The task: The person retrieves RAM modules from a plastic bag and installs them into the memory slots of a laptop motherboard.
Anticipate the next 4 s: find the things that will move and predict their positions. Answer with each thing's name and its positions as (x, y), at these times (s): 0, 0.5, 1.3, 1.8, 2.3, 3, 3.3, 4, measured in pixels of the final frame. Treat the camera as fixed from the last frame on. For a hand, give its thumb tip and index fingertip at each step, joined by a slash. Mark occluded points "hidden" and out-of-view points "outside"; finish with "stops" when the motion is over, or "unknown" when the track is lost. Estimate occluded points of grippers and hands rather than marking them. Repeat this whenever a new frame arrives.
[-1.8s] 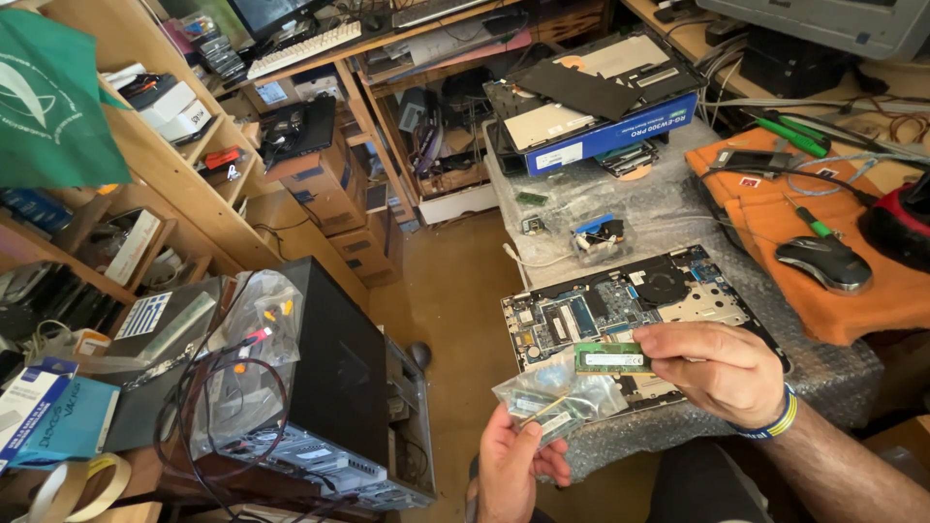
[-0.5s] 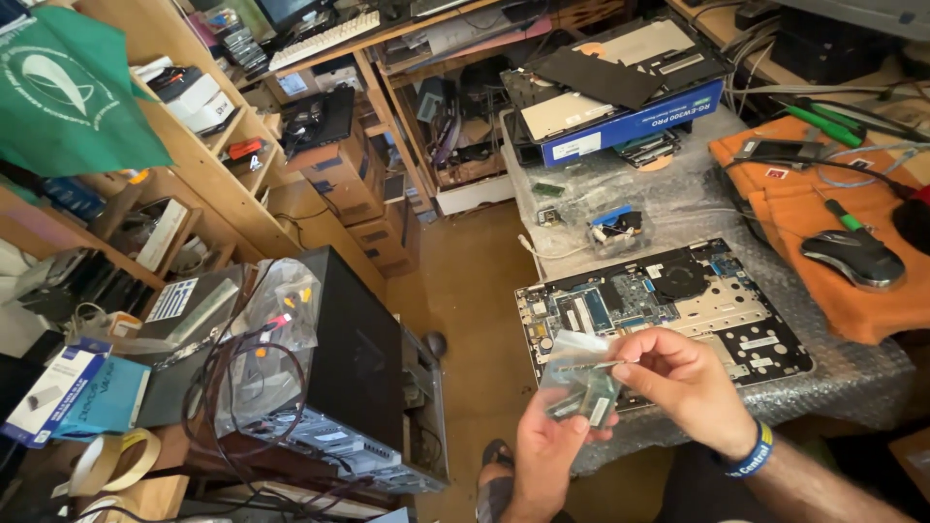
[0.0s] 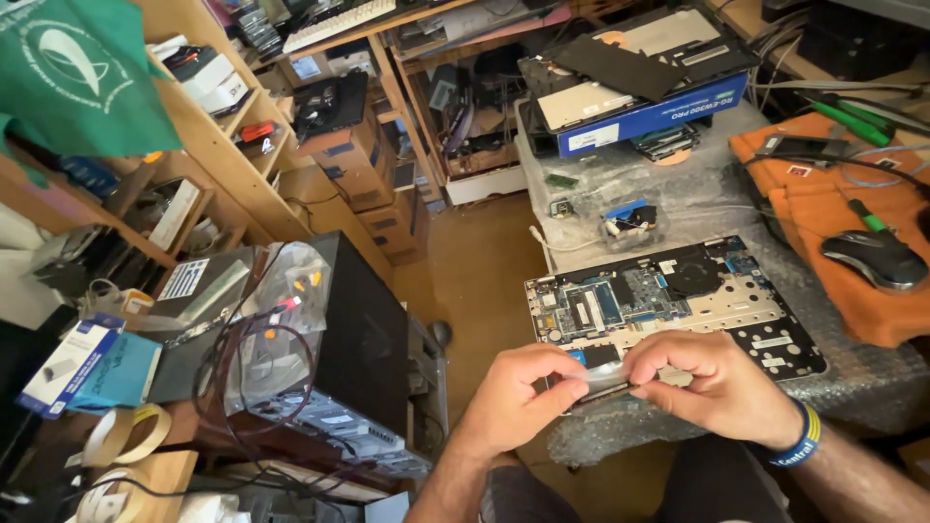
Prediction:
green RAM module: (607, 391) (633, 374) (582, 249) (592, 242) stops
clear plastic bag of RAM modules: (593, 386) (571, 391) (509, 415) (504, 422) (517, 401) (562, 430) (574, 425) (587, 426)
left hand: (585, 383)/(587, 380) (546, 389)/(548, 394) (492, 414)/(492, 424) (488, 419)/(488, 430) (498, 397)/(501, 408) (569, 427)/(565, 429) (583, 421)/(578, 426) (594, 422)/(590, 426)
right hand: (634, 391)/(635, 388) (661, 368)/(669, 366) (585, 239)/(590, 239) (588, 232)/(598, 227) (556, 335)/(547, 316) (579, 429)/(579, 429) (586, 434)/(587, 426) (601, 430)/(605, 430)

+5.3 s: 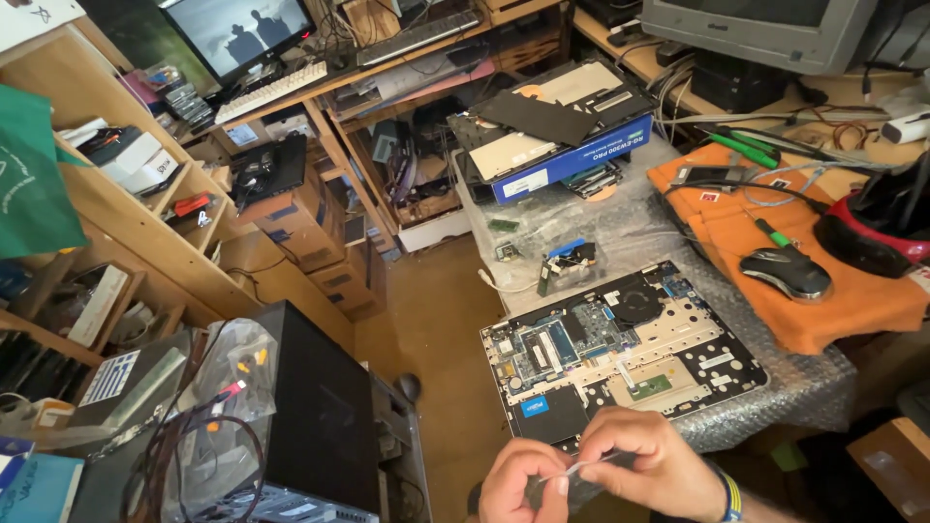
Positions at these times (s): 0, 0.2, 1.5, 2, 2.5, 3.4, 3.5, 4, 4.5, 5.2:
clear plastic bag of RAM modules: (575, 469) (577, 465) (631, 194) (626, 204) stops
left hand: (562, 467)/(564, 479) (565, 461)/(568, 469) (488, 503)/(481, 489) (477, 484)/(483, 474) (492, 414)/(493, 406) (529, 331)/(518, 321) (528, 330)/(519, 320) (530, 331)/(520, 323) (533, 333)/(523, 323) (540, 373)/(534, 341)
right hand: (578, 472)/(584, 470) (581, 463)/(586, 463) (635, 187)/(636, 163) (613, 214)/(617, 195) (605, 376)/(597, 356) (557, 376)/(551, 373) (557, 376)/(550, 371) (557, 375)/(552, 375) (556, 376)/(553, 377) (613, 377)/(610, 368)

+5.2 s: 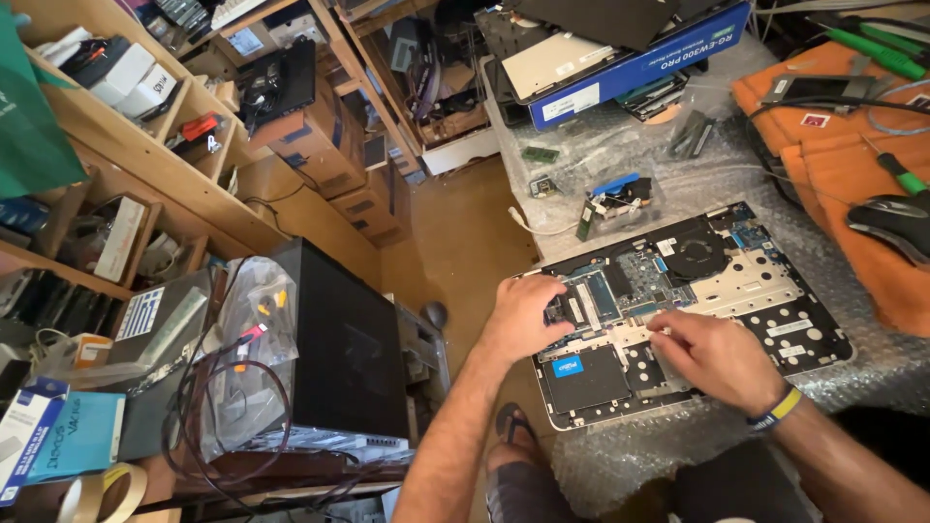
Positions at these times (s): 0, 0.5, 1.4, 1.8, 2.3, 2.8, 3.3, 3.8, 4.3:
black RAM module with white label: (571, 308) (569, 307) (528, 161) (538, 154) stops
left hand: (571, 329)/(567, 294) (573, 330)/(565, 290) (535, 172)/(508, 148) (538, 161)/(520, 138) (589, 233)/(572, 242) (596, 230)/(578, 237) (592, 222)/(587, 239) (593, 236)/(575, 191) (591, 239)/(572, 198)
right hand: (655, 340)/(652, 329) (659, 352)/(655, 343) (696, 353)/(689, 332) (713, 352)/(707, 325) (735, 335)/(727, 315) (732, 335)/(722, 318) (722, 343)/(713, 326) stops

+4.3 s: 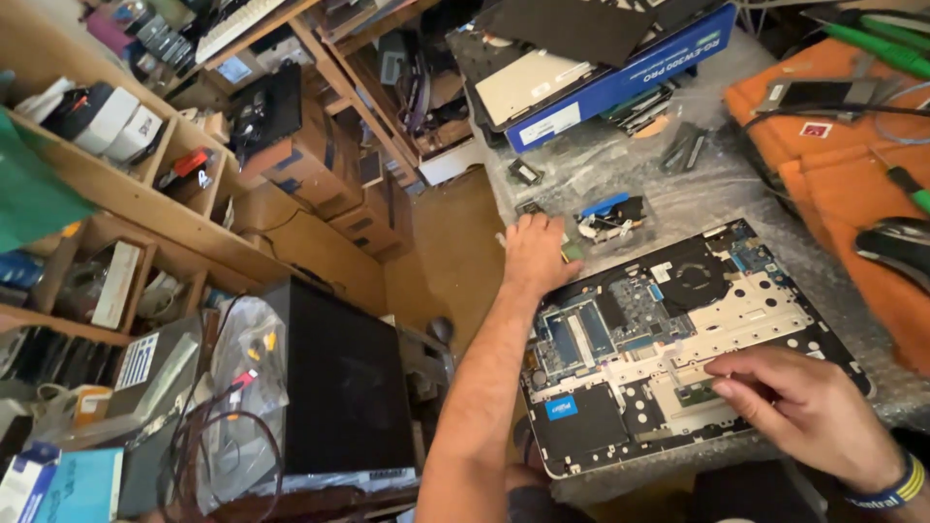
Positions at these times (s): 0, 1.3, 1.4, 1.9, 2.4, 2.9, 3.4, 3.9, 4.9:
green RAM module: (568, 250) (605, 437) (608, 448) (616, 441) (540, 350) (555, 340) stops
left hand: (583, 264)/(560, 222) (578, 442)/(569, 434) (580, 451)/(571, 443) (600, 460)/(601, 454) (524, 342)/(520, 366) (540, 324)/(536, 350) (542, 328)/(537, 357) stops
right hand: (723, 392)/(712, 371) (629, 437)/(612, 418) (630, 456)/(617, 434) (620, 472)/(637, 478) (724, 375)/(717, 349) (788, 325)/(802, 297) (808, 317)/(809, 298) stops

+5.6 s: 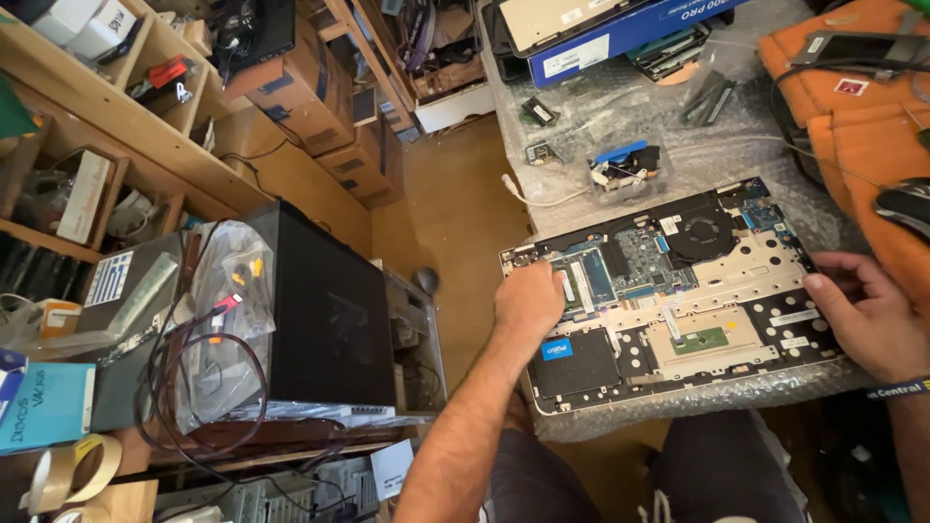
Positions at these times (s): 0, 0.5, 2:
left hand: (560, 272)/(548, 286) (556, 302)/(551, 285) (564, 316)/(560, 295)
right hand: (809, 280)/(815, 264) (810, 280)/(817, 265) (831, 271)/(816, 262)

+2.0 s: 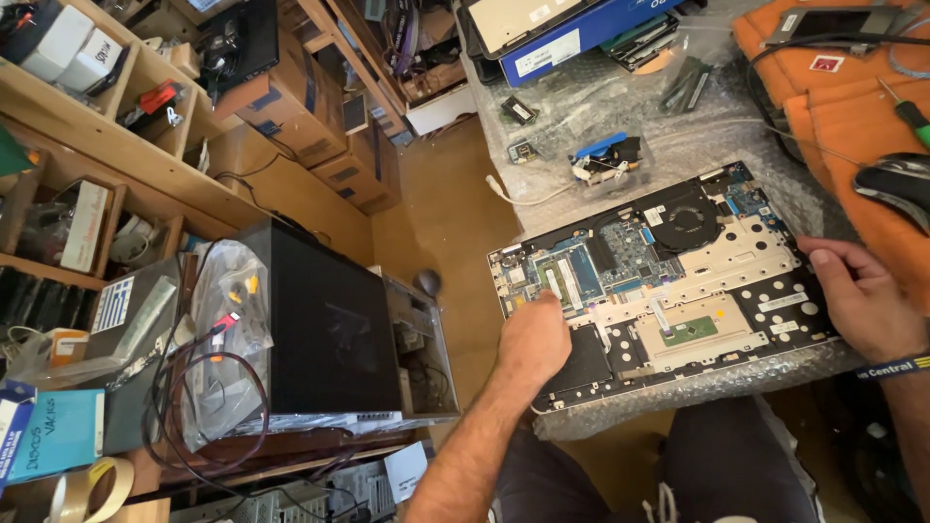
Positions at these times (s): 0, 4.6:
green RAM module: (552, 283) (529, 297)
left hand: (551, 316)/(548, 295) (437, 518)/(430, 498)
right hand: (818, 254)/(804, 245) (555, 475)/(536, 435)

